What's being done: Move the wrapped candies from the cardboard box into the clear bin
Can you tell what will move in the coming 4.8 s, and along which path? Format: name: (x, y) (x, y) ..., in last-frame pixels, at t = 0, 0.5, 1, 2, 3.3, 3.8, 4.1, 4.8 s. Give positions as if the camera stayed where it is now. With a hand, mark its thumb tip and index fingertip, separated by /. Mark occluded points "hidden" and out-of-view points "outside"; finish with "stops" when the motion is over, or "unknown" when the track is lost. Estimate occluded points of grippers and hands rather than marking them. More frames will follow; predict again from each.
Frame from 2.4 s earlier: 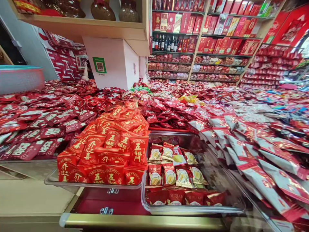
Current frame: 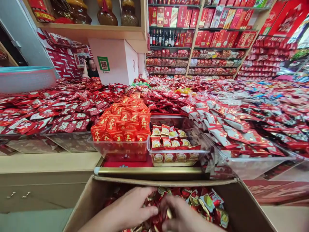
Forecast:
red and gold durian candy packet: hidden (164, 214) (165, 197) (175, 130) (160, 128) hidden hidden hidden
left hand: (157, 210)/(163, 196) (165, 203)/(165, 189) (159, 182)/(162, 183) (152, 181)/(155, 168) unknown

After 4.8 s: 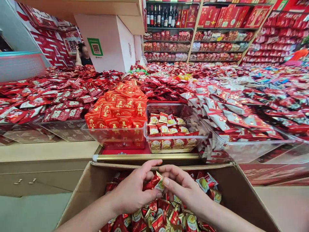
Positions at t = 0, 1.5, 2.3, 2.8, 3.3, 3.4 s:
red and gold durian candy packet: (155, 183) (174, 122) hidden hidden hidden hidden
right hand: (164, 179)/(162, 180) (177, 122)/(178, 122) (168, 128)/(170, 130) unknown

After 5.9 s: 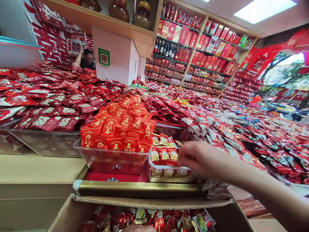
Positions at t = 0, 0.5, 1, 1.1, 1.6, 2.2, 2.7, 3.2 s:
red and gold durian candy packet: hidden hidden (163, 230) outside outside outside outside (166, 230)

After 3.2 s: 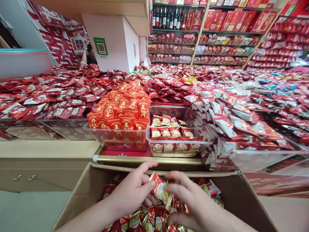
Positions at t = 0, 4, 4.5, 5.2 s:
red and gold durian candy packet: hidden (153, 201) (149, 191) (166, 167)
left hand: (159, 180)/(159, 165) (152, 210)/(161, 198) (156, 212)/(163, 189) (162, 164)/(162, 157)
right hand: (170, 209)/(165, 191) (153, 230)/(156, 211) unknown

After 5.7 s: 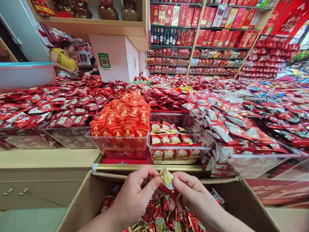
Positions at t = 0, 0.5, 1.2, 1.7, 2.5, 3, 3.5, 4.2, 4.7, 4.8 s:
red and gold durian candy packet: (168, 182) (164, 181) (169, 174) (156, 128) hidden hidden hidden hidden hidden hidden
red and gold durian candy packet: hidden hidden hidden hidden hidden hidden hidden (162, 189) (164, 181) (161, 184)
left hand: (162, 177)/(162, 181) (163, 183)/(162, 171) (155, 174)/(162, 174) (158, 195)/(164, 191) (156, 200)/(164, 200) (142, 226)/(145, 214) (147, 229)/(152, 209) (160, 186)/(161, 180) (154, 171)/(158, 173) (155, 173)/(158, 171)
right hand: (172, 179)/(164, 184) (171, 189)/(170, 174) (179, 174)/(176, 168) (158, 128)/(152, 130) (156, 126)/(156, 127) unknown

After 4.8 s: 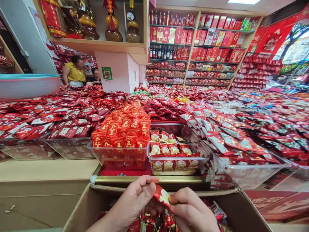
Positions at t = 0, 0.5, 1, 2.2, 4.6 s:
red and gold durian candy packet: (163, 197) (160, 196) (175, 170) hidden hidden
left hand: (158, 185)/(160, 183) (162, 191)/(155, 175) (153, 180)/(154, 175) (156, 217)/(164, 211) outside/(150, 228)
right hand: (174, 212)/(170, 213) (176, 215)/(167, 211) (186, 193)/(179, 189) (164, 136)/(163, 136) outside

